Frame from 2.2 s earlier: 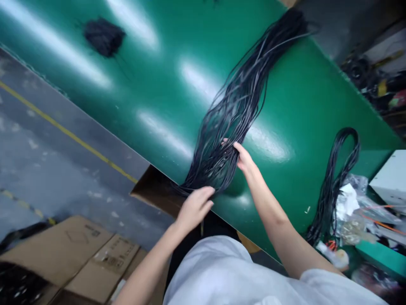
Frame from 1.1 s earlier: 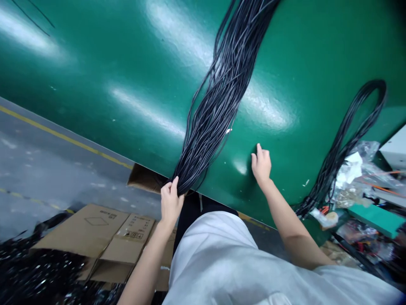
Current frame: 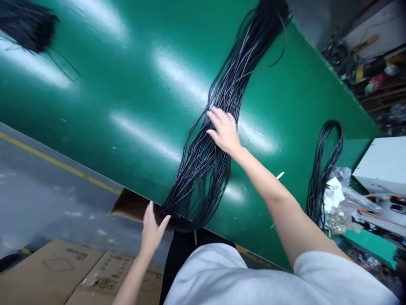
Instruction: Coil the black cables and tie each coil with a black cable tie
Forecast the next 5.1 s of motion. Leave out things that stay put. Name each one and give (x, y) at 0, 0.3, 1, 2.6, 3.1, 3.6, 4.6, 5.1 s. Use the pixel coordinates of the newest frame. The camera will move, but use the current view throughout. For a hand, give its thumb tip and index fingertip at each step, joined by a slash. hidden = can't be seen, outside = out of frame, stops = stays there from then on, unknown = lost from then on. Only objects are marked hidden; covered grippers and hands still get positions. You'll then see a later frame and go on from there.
large bundle of loose black cables: (225, 106) (231, 119) (232, 140) (216, 199) stops
left hand: (167, 216)/(150, 202) (177, 239)/(177, 227) (180, 243)/(177, 231) outside outside outside unknown
right hand: (209, 131)/(208, 114) (233, 141)/(234, 129) (243, 124)/(244, 110) unknown

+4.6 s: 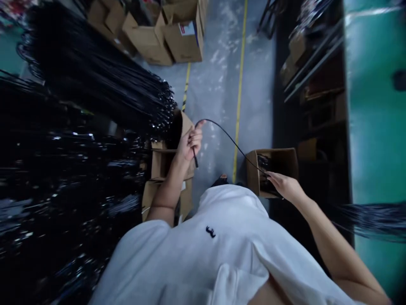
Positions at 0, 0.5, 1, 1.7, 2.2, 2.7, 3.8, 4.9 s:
black cable with plugs: (225, 132) (231, 135) (263, 142) (333, 102) outside (379, 125) outside outside
left hand: (188, 124)/(193, 115) (235, 123)/(244, 123) (269, 131)/(273, 144) (367, 53)/(403, 57) (379, 121)/(356, 135) (404, 110)/(388, 114) outside outside
right hand: (268, 174)/(264, 171) (250, 140)/(248, 144) (282, 137)/(277, 141) (325, 263)/(314, 253) (376, 142)/(341, 147) outside/(395, 150) (399, 232)/(378, 218) (358, 221)/(345, 215)

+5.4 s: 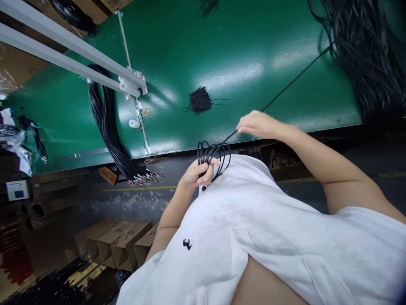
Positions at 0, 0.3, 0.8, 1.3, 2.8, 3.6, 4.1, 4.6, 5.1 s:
black cable with plugs: (213, 158) (198, 160) (183, 162) (210, 161) (215, 160) (191, 142) (199, 151) (189, 143) (198, 152)
left hand: (208, 162)/(219, 164) (177, 151)/(187, 140) (160, 160)/(161, 144) (206, 173)/(216, 177) (218, 170)/(220, 176) (173, 145)/(188, 151) (185, 148)/(193, 158) (173, 144)/(183, 148) (184, 155)/(191, 162)
right hand: (239, 128)/(238, 131) (275, 122)/(273, 123) (270, 127)/(270, 127) (237, 138)/(239, 142) (209, 156)/(207, 157) (197, 138)/(204, 140) (197, 141)/(197, 143) (197, 137)/(201, 143) (199, 146)/(197, 134)

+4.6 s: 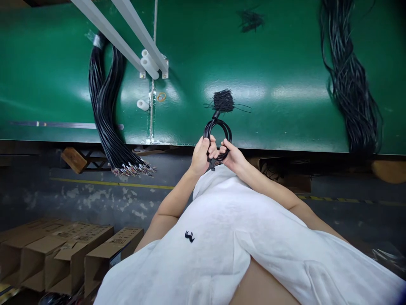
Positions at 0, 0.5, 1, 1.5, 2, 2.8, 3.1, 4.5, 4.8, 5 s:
black cable with plugs: (218, 138) (223, 148) (235, 137) (225, 135) (231, 130) (219, 134) (220, 135) (213, 113) (221, 123) (217, 124)
black cable tie: hidden hidden hidden (239, 115) (233, 145) hidden hidden hidden (211, 111) hidden
left hand: (208, 133)/(214, 141) (218, 148)/(217, 157) (230, 146)/(227, 158) (221, 150)/(224, 157) (233, 141)/(233, 148) (224, 146)/(223, 156) (226, 142)/(225, 153) (206, 123)/(210, 119) (212, 126)/(211, 111) (213, 125)/(215, 121)
right hand: (223, 134)/(224, 142) (223, 143)/(223, 131) (229, 153)/(222, 147) (244, 117)/(243, 118) (232, 146)/(232, 148) (221, 151)/(221, 151) (222, 151)/(225, 148) (215, 129)/(214, 127) (216, 123)/(215, 121) (215, 126)/(214, 124)

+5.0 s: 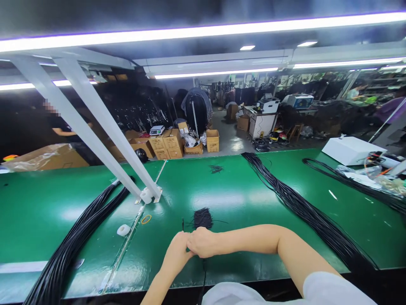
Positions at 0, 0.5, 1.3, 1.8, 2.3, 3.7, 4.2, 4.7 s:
large bundle of loose black cables: (295, 202) (295, 202) (295, 202) (295, 202) (289, 195) (309, 246) stops
black cable with plugs: (193, 252) (198, 252) (165, 234) stops
left hand: (192, 249)/(195, 243) (195, 236)/(201, 237) (153, 241)/(161, 235) (147, 260)/(147, 251) (187, 299)/(186, 296) outside outside outside
right hand: (194, 250)/(193, 247) (197, 238)/(199, 243) (251, 290)/(252, 300) outside (356, 302)/outside unknown

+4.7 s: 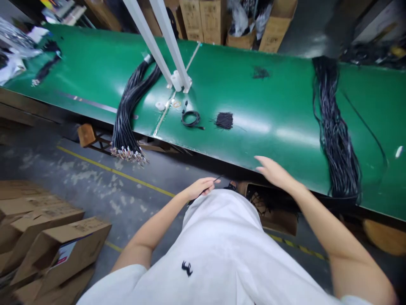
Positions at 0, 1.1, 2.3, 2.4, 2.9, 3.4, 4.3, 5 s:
black cable with plugs: (216, 180) (215, 178) (215, 180) (216, 181) (219, 180) (220, 183) (218, 183) (205, 175)
left hand: (214, 180)/(217, 181) (219, 177)/(223, 182) (218, 181)/(221, 185) (218, 182)/(222, 186) (219, 178)/(221, 182) (216, 177)/(220, 182) (211, 170)/(216, 178) (208, 161)/(211, 167)
right hand: (242, 166)/(240, 159) (226, 170)/(226, 173) (225, 174)/(222, 171) (225, 174)/(223, 175) (225, 173)/(224, 172) (229, 169)/(227, 171) (222, 171)/(212, 167) (221, 203)/(225, 205)

